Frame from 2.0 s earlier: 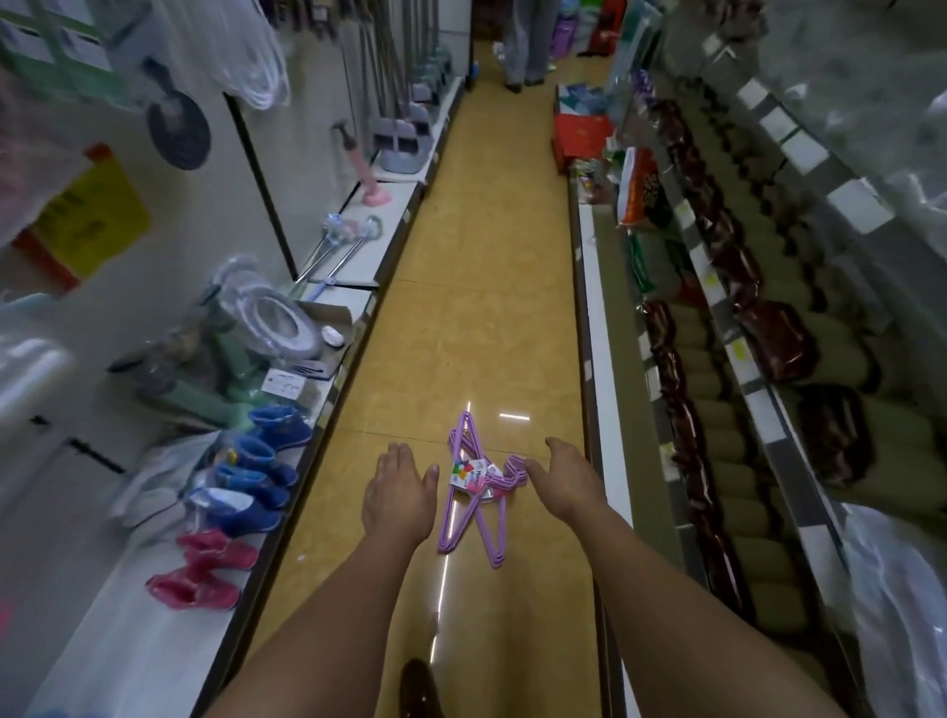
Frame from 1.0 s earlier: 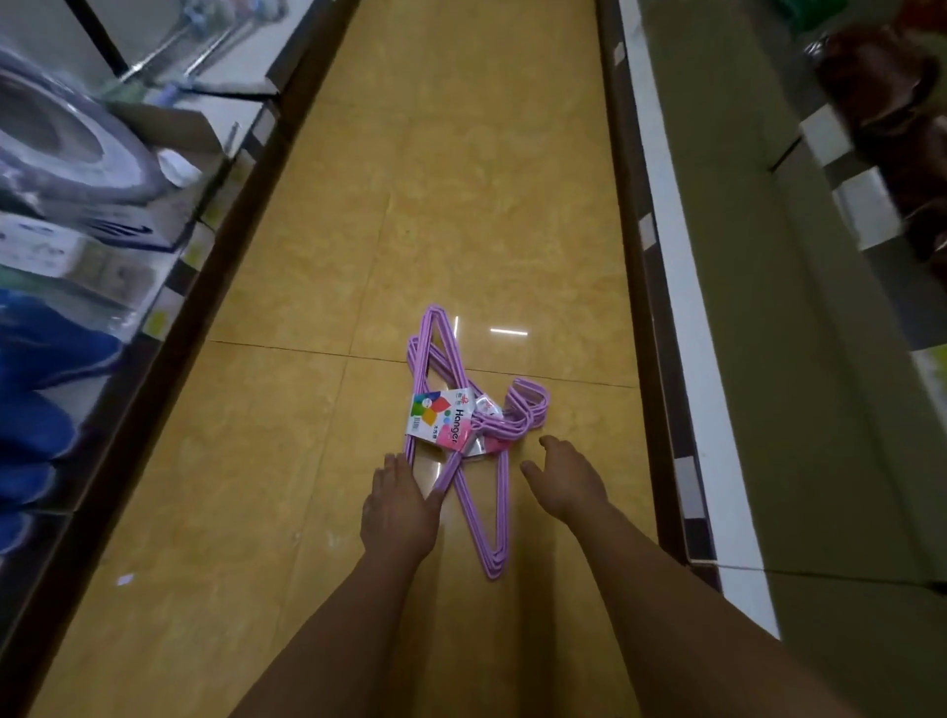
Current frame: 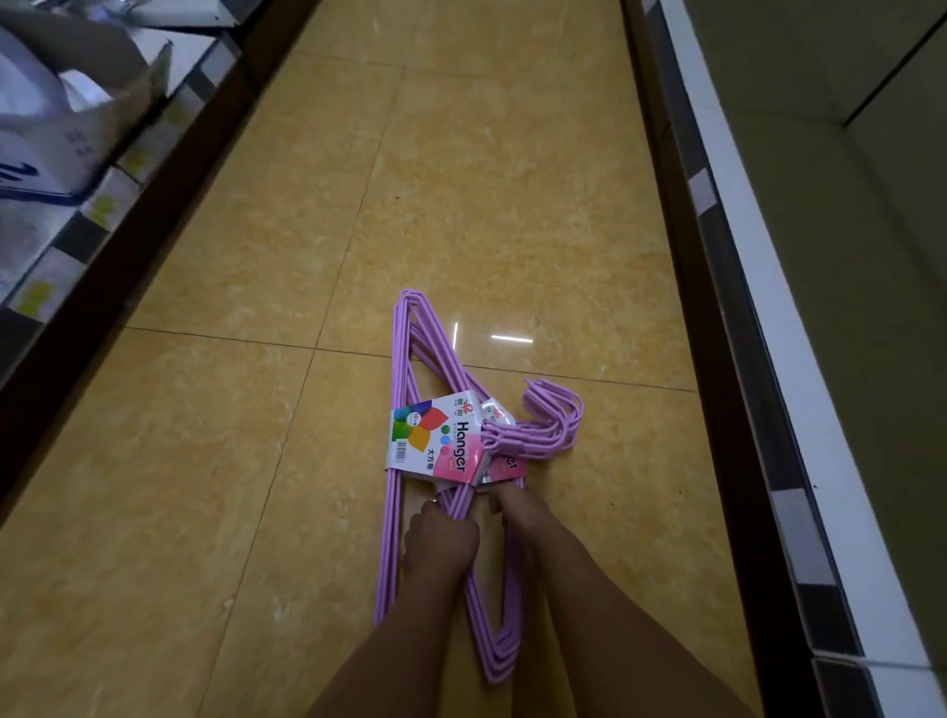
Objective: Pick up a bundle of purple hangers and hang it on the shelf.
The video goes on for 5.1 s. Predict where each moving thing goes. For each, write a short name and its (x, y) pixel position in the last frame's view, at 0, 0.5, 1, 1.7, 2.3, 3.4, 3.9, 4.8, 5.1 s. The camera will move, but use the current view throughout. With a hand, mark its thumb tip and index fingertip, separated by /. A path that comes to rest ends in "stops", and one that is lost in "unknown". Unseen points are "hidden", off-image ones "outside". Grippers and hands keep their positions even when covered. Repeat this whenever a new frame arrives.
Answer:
purple hanger bundle: (436, 438) (439, 431) (430, 369) hidden hidden hidden hidden hidden hidden
purple hanger bundle: (503, 456) (505, 433) (518, 376) hidden hidden hidden hidden hidden hidden
left hand: (472, 521)/(448, 514) (501, 519)/(483, 486) (534, 514)/(530, 476) unknown
right hand: (484, 490)/(491, 505) (457, 473)/(500, 466) (476, 431)/(549, 406) unknown

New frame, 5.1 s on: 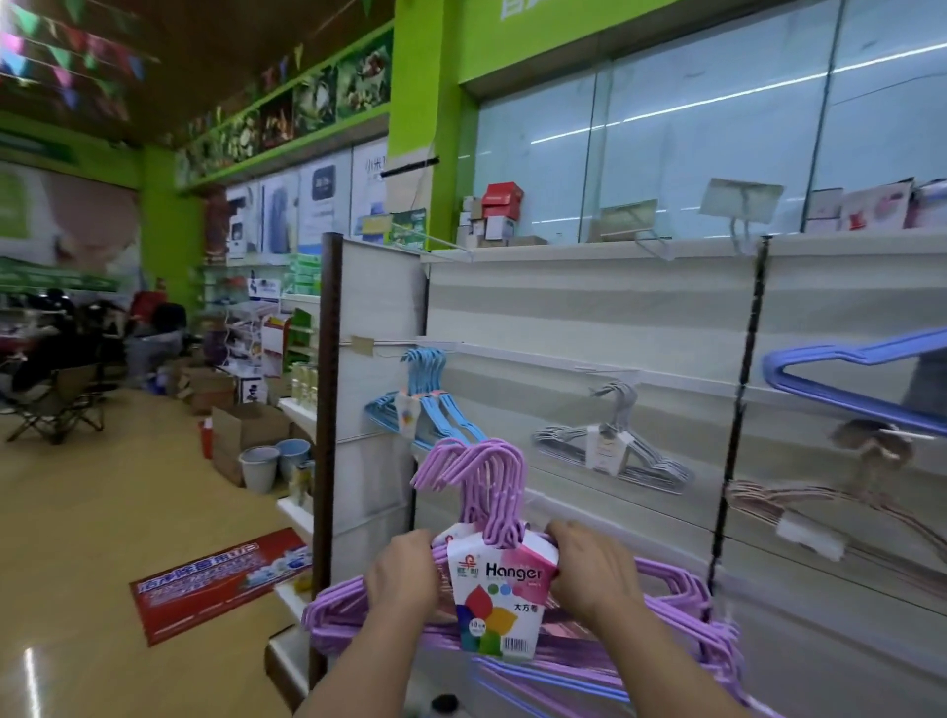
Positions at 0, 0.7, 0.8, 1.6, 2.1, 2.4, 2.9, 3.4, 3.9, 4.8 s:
purple hanger bundle: (500, 592) (437, 478) (432, 472) (420, 443) (426, 434) (423, 431) (407, 410) (405, 408) (418, 409) (416, 413)
purple hanger bundle: (473, 536) (426, 438) (423, 434) (414, 405) (413, 374) (402, 349) (380, 313) (373, 286) (370, 298) (375, 303)
left hand: (430, 546)/(437, 554) (387, 450)/(397, 452) (385, 444)/(393, 448) (396, 410)/(409, 410) (402, 392)/(420, 382) (392, 397)/(412, 386) (388, 376)/(403, 375) (394, 379)/(405, 377) (400, 385)/(413, 382) (399, 389)/(411, 384)
right hand: (551, 554)/(539, 533) (467, 454)/(468, 449) (457, 458)/(463, 450) (443, 424)/(450, 423) (468, 378)/(479, 376) (465, 347)/(482, 351) (444, 318)/(457, 328) (426, 285)/(439, 299) (423, 292)/(429, 301) (432, 303)/(432, 310)

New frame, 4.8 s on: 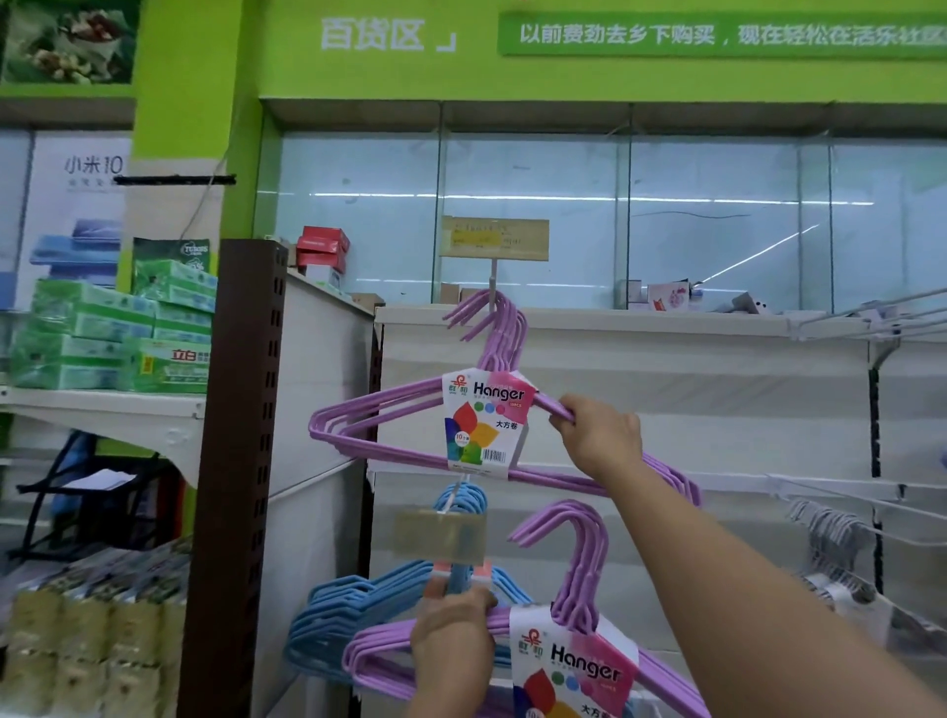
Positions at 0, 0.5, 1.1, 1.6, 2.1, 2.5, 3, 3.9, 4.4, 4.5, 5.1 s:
purple hanger bundle: (571, 666) outside (681, 547) (548, 430) (503, 383) (483, 411) (488, 423) (478, 418) (493, 419) (491, 421) (457, 417)
purple hanger bundle: (485, 420) (491, 427) (491, 427) (491, 427) (491, 427) (518, 419) (546, 412) (535, 418) (546, 361) (542, 365) (494, 380)
left hand: (487, 610)/(497, 585) (507, 629)/(525, 609) (498, 460)/(508, 449) (474, 366)/(479, 375) (455, 329)/(464, 325) (442, 373)/(442, 365) (448, 388)/(441, 376) (440, 373)/(435, 373) (447, 379)/(446, 382) (457, 396)/(449, 377) (438, 325)/(437, 295)
right hand: (557, 407)/(560, 421) (704, 546)/(698, 577) (672, 435)/(695, 467) (570, 359)/(591, 405) (533, 326)/(553, 366) (498, 359)/(522, 382) (522, 385)/(520, 391) (523, 362)/(528, 361) (560, 331)/(560, 323) (549, 336)/(550, 329) (497, 359)/(493, 349)

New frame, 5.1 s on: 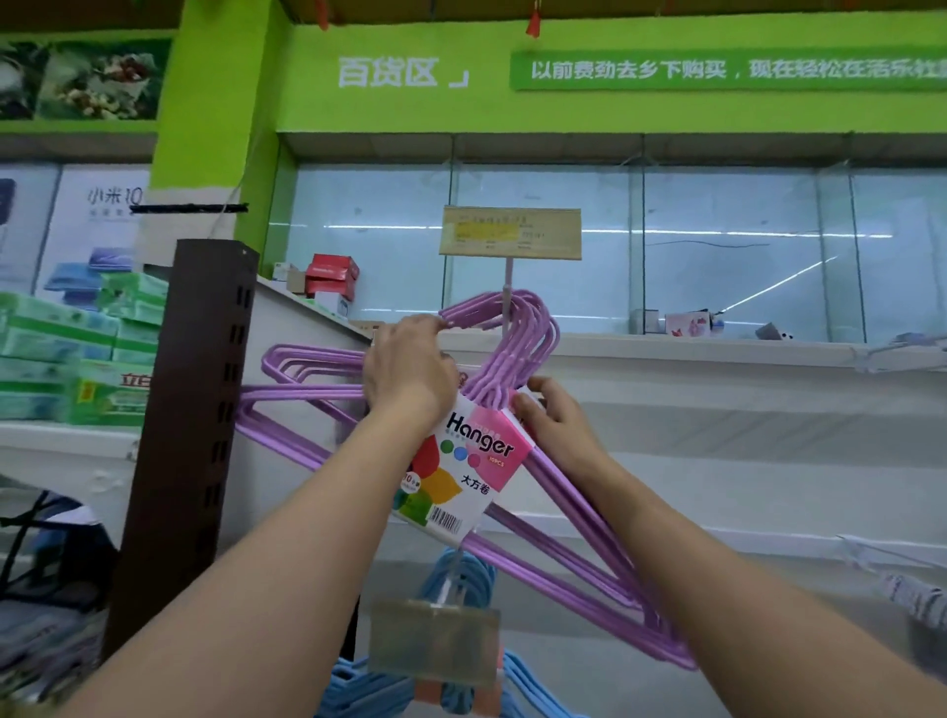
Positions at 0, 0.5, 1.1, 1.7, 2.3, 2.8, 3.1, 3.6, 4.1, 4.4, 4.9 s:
purple hanger bundle: (462, 466) (503, 478) (515, 481) (508, 466) (501, 459) (521, 457) (503, 454) stops
purple hanger bundle: (511, 417) (555, 466) hidden hidden hidden hidden hidden hidden hidden hidden (514, 448)
light blue hanger bundle: (444, 700) (444, 700) (444, 700) (444, 700) (444, 700) (444, 700) (444, 700) outside outside outside outside
left hand: (441, 348)/(441, 311) (460, 362)/(466, 347) (518, 408)/(495, 408) (490, 407)/(485, 405) (484, 407)/(472, 411) (428, 464)/(433, 427) (372, 587)/(381, 568) (442, 684)/(426, 641) (446, 669)/(422, 684) (452, 673)/(435, 667) outside
right hand: (512, 390)/(508, 379) (538, 396)/(525, 401) (536, 394)/(544, 416) (535, 401)/(532, 410) (523, 403)/(520, 414) (562, 485)/(573, 443) (556, 610)/(559, 572) (498, 704)/(517, 666) (506, 680)/(520, 686) (519, 699)/(539, 685) outside

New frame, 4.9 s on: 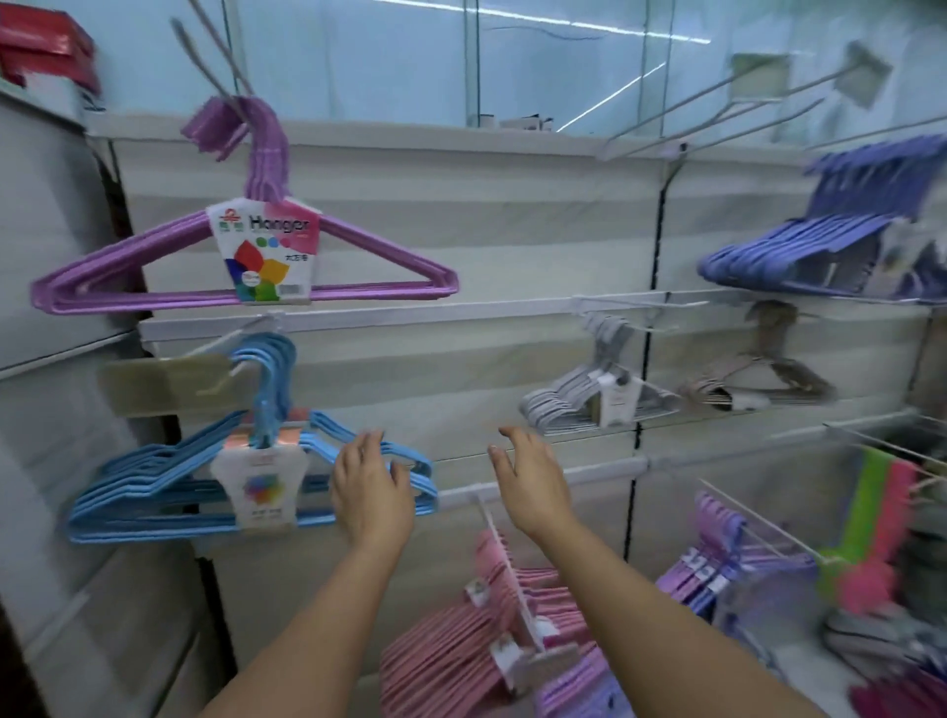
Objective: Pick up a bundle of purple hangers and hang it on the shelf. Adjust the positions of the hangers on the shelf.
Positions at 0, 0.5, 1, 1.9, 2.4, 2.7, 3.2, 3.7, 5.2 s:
brown hanger bundle: (759, 385) (759, 385) (759, 385) (759, 385) (759, 385) (749, 384) (728, 393) (728, 389) (712, 392)
periwinkle blue hanger bundle: (895, 259) (895, 259) (895, 259) (895, 259) (895, 259) (895, 259) (895, 259) (895, 259) outside
left hand: (390, 463)/(376, 433) (563, 439)/(538, 419) (576, 389)/(549, 374) (591, 367)/(570, 364) (655, 383)/(655, 370) (719, 365)/(702, 356) (722, 361)/(695, 350) (730, 356)/(709, 350) (884, 204)/(863, 200)
right hand: (493, 441)/(500, 425) (683, 430)/(685, 420) (658, 375)/(660, 367) (608, 366)/(600, 365) (723, 364)/(719, 360) (804, 364)/(796, 354) (774, 368)/(765, 349) (785, 366)/(776, 338) outside

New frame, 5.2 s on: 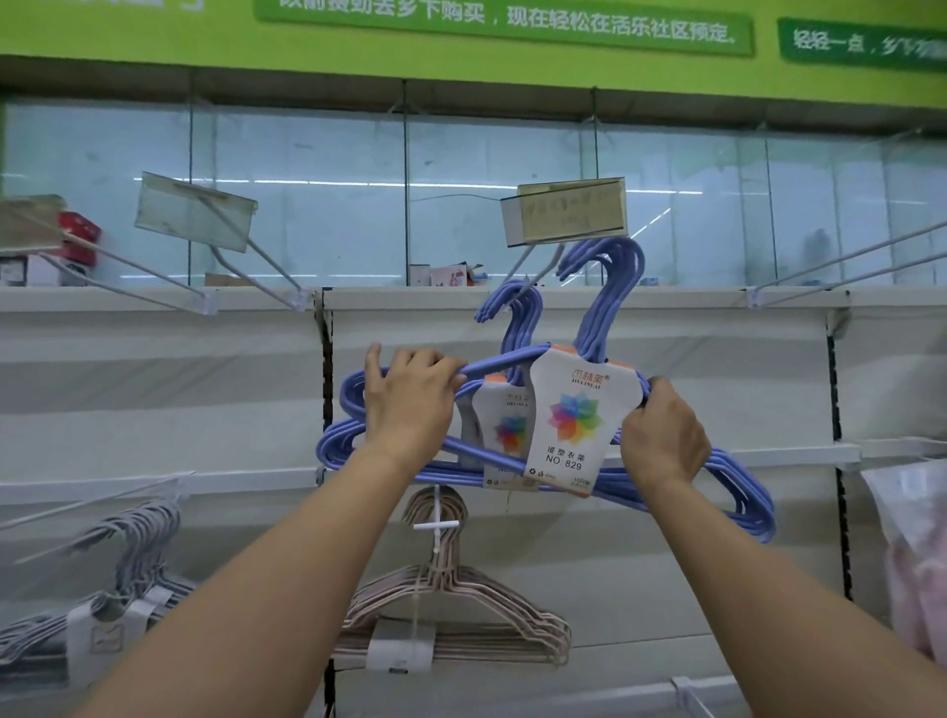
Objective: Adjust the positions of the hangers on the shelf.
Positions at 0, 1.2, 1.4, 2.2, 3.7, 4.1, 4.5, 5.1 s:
periwinkle blue hanger bundle: (577, 419) (418, 496) (330, 489) (199, 457) outside outside outside (195, 553)
left hand: (458, 364)/(461, 356) (215, 443)/(211, 448) (106, 427)/(105, 447) outside outside outside outside outside
right hand: (652, 408)/(643, 400) (471, 477)/(479, 485) (376, 452)/(374, 476) (193, 460)/(193, 478) outside outside outside (206, 522)/(201, 506)

